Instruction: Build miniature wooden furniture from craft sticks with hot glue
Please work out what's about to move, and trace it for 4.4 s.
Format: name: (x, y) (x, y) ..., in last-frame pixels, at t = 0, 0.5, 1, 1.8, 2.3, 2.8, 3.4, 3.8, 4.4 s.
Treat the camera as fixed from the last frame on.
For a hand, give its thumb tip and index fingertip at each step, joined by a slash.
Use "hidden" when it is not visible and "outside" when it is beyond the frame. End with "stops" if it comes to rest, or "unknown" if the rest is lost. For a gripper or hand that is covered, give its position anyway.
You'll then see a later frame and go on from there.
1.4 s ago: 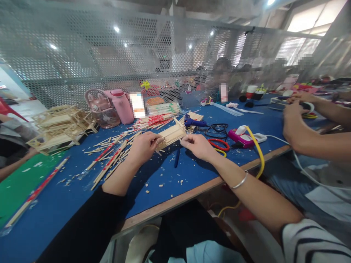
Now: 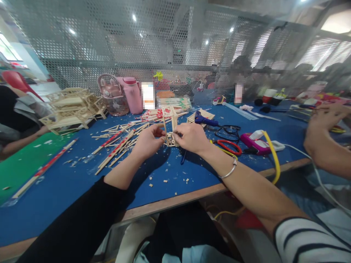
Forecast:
left hand: (167, 139)/(166, 127) (167, 137)/(166, 127) (166, 138)/(166, 128) (170, 136)/(168, 127) (168, 135)/(167, 125) (170, 138)/(167, 125) (168, 144)/(169, 134) (170, 137)/(166, 122) (171, 137)/(166, 121)
right hand: (174, 134)/(176, 137) (173, 135)/(174, 138) (173, 135)/(173, 137) (177, 136)/(173, 133) (175, 136)/(172, 136) (176, 135)/(171, 131) (180, 131)/(178, 131) (173, 137)/(170, 131) (172, 134)/(171, 134)

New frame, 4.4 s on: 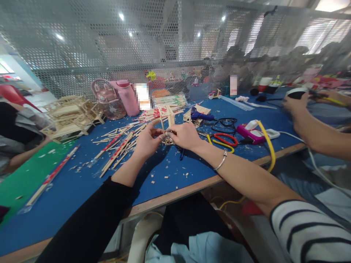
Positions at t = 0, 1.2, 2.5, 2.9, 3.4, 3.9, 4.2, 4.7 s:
right hand: (169, 133)/(168, 133) (171, 134)/(168, 133) (171, 134)/(168, 131) (171, 134)/(167, 127) (168, 134)/(169, 134) (169, 133)/(170, 134) (171, 136)/(169, 133) (176, 128)/(169, 123)

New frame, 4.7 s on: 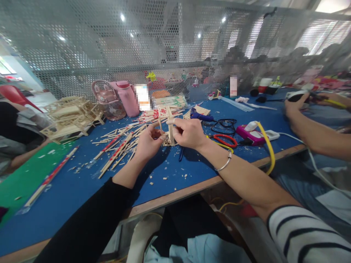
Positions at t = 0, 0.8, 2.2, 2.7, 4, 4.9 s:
left hand: (167, 136)/(163, 123) (152, 128)/(149, 121) (157, 131)/(156, 131) (147, 129)/(152, 125) (154, 138)/(148, 125) (125, 119)/(132, 126)
right hand: (176, 129)/(168, 124) (196, 102)/(194, 115) (183, 112)/(178, 109) (183, 124)/(177, 119) (183, 143)/(186, 143) (165, 146)/(166, 145)

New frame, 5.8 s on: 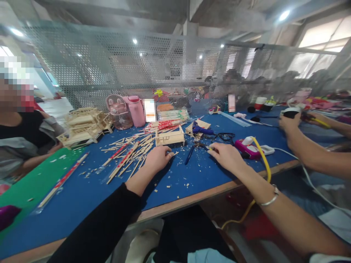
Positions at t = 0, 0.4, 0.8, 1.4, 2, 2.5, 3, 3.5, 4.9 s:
blue-handled cutting pliers: (197, 148) (197, 148) (198, 145) (199, 145) (195, 144) (188, 151) (188, 152) (191, 154) (187, 155)
short wooden stick: (175, 153) (176, 153) (177, 154) (178, 154) (176, 149) (175, 145) (176, 146) (180, 150) (168, 149)
left hand: (172, 154)/(171, 154) (184, 156)/(178, 160) (190, 159)/(184, 164) (179, 155)/(178, 157) (173, 151)/(172, 154) (178, 145)/(175, 151) (179, 147)/(175, 153) (182, 148)/(181, 156) (163, 155)/(168, 152)
right hand: (209, 151)/(210, 151) (208, 152)/(210, 150) (209, 150)/(209, 142) (195, 162)/(187, 144) (195, 158)/(191, 154) (197, 160)/(190, 147) (198, 161)/(189, 152) (197, 162)/(192, 158) (198, 162)/(194, 158)

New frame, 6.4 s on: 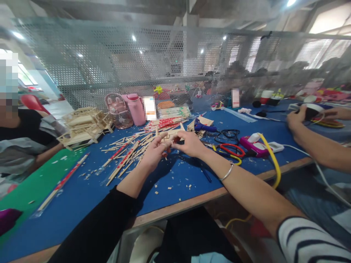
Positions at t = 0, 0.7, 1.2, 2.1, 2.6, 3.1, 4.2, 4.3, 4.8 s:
left hand: (173, 143)/(168, 134) (169, 145)/(165, 136) (161, 147)/(156, 136) (163, 147)/(157, 136) (162, 146)/(157, 136) (163, 147)/(156, 136) (161, 146)/(157, 134) (160, 146)/(156, 133) (145, 127)/(145, 126)
right hand: (172, 145)/(171, 143) (172, 143)/(171, 144) (173, 139)/(171, 141) (173, 138)/(172, 140) (172, 139)/(171, 140) (176, 140)/(175, 141) (173, 140)/(172, 141) (174, 142)/(172, 144) (180, 154)/(179, 154)

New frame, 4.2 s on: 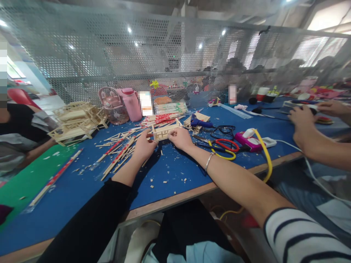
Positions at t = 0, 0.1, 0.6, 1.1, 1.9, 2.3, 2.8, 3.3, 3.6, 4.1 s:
left hand: (157, 142)/(153, 129) (156, 142)/(152, 129) (141, 123)/(141, 122) (146, 125)/(145, 124) (150, 124)/(149, 123) (148, 126)/(151, 125) (149, 125)/(150, 118) (139, 122)/(130, 117) (163, 130)/(161, 125) (162, 132)/(162, 128)
right hand: (170, 136)/(168, 137) (170, 138)/(169, 139) (176, 149)/(175, 150) (178, 129)/(183, 137) (183, 122)/(182, 120) (183, 122)/(181, 123) (177, 127)/(179, 122) (176, 127)/(175, 132) (171, 134)/(170, 139) (175, 147)/(174, 146)

